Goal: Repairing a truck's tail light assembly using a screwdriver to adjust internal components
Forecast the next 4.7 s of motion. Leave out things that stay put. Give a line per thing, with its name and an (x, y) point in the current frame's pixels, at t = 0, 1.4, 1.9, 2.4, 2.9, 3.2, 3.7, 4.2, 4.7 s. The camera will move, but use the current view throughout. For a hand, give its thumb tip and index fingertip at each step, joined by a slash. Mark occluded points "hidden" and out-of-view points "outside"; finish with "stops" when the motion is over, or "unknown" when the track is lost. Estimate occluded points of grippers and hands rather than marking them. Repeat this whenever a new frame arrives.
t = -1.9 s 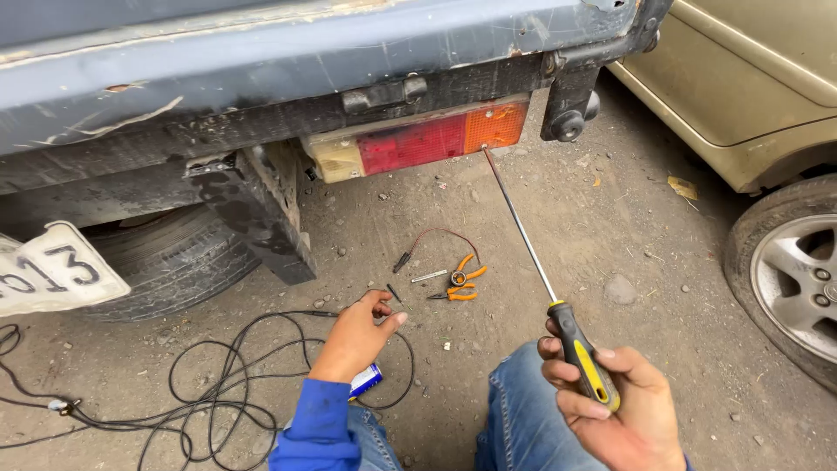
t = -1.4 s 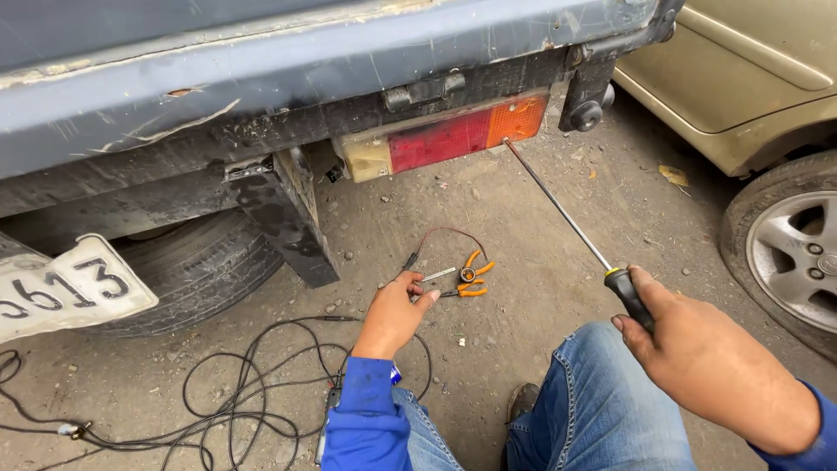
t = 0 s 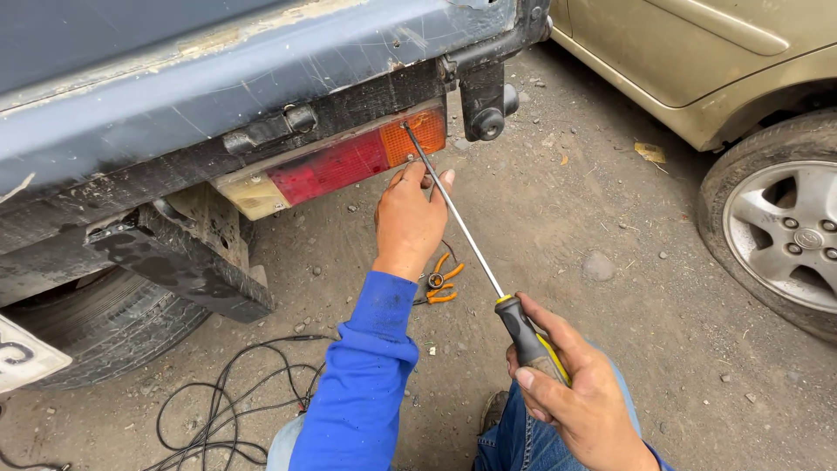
long screwdriver with black and yellow handle: (487, 271) (471, 274) (497, 257) (499, 253) (494, 244) (495, 254) (495, 242) (490, 260) (497, 261)
left hand: (448, 175)/(431, 187) (442, 182)/(432, 173) (376, 188)/(362, 183) (361, 175)/(355, 182) (359, 174)/(352, 188) (351, 174)/(351, 179) stops
right hand: (521, 373)/(518, 302) (490, 385)/(504, 305) (546, 352)/(521, 271) (527, 343)/(509, 255) (544, 358)/(524, 253) (560, 342)/(535, 258) (545, 362)/(518, 262) (535, 349)/(519, 283) (553, 361)/(530, 260)

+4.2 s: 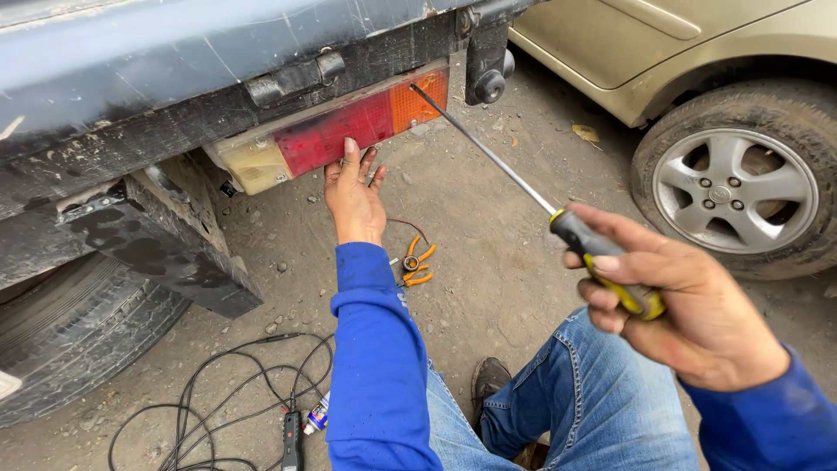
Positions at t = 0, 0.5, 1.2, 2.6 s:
long screwdriver with black and yellow handle: (539, 199) (534, 204) (532, 201) (523, 212)
right hand: (597, 271)/(565, 219) (603, 286)/(561, 202) (577, 291)/(558, 214) (563, 295)/(532, 263)

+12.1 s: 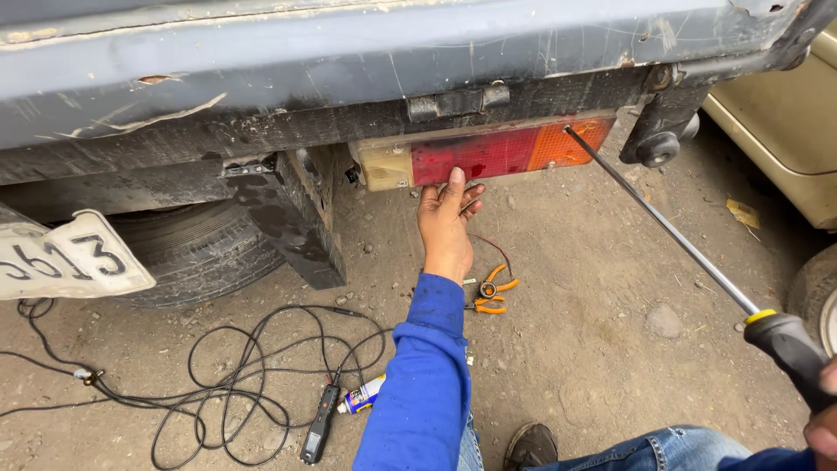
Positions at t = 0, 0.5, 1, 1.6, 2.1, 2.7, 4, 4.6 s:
long screwdriver with black and yellow handle: hidden (687, 310) (598, 333) (484, 363) (481, 341) (461, 350) (433, 361) (441, 362)
left hand: (456, 172)/(450, 184) (451, 175)/(448, 185) (595, 226)/(606, 249) (414, 252)/(434, 261) (396, 179)/(348, 165) (418, 168)/(346, 146) (412, 160)/(353, 145) (411, 160)/(353, 142)

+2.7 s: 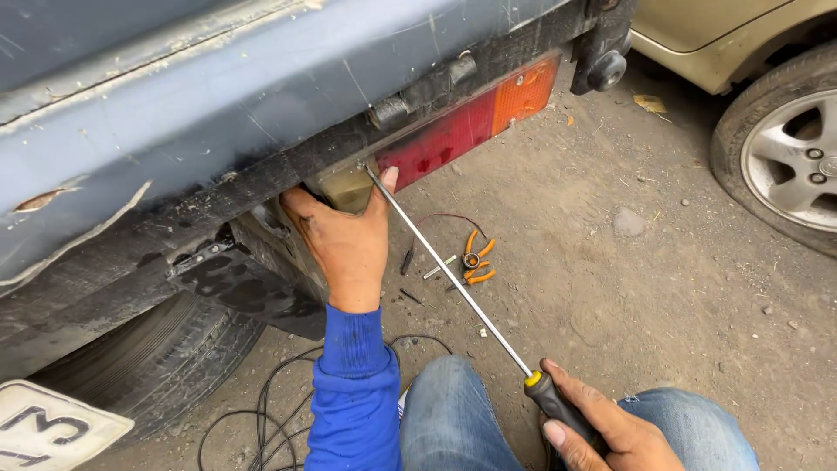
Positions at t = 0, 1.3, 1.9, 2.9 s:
long screwdriver with black and yellow handle: (497, 335) (502, 368) (512, 367) (510, 379)
left hand: (389, 173)/(301, 177) (379, 167)/(307, 175) (377, 167)/(304, 171) (377, 167)/(350, 151)
right hand: (554, 433)/(550, 366) outside/(544, 400) outside/(554, 396) outside/(539, 400)

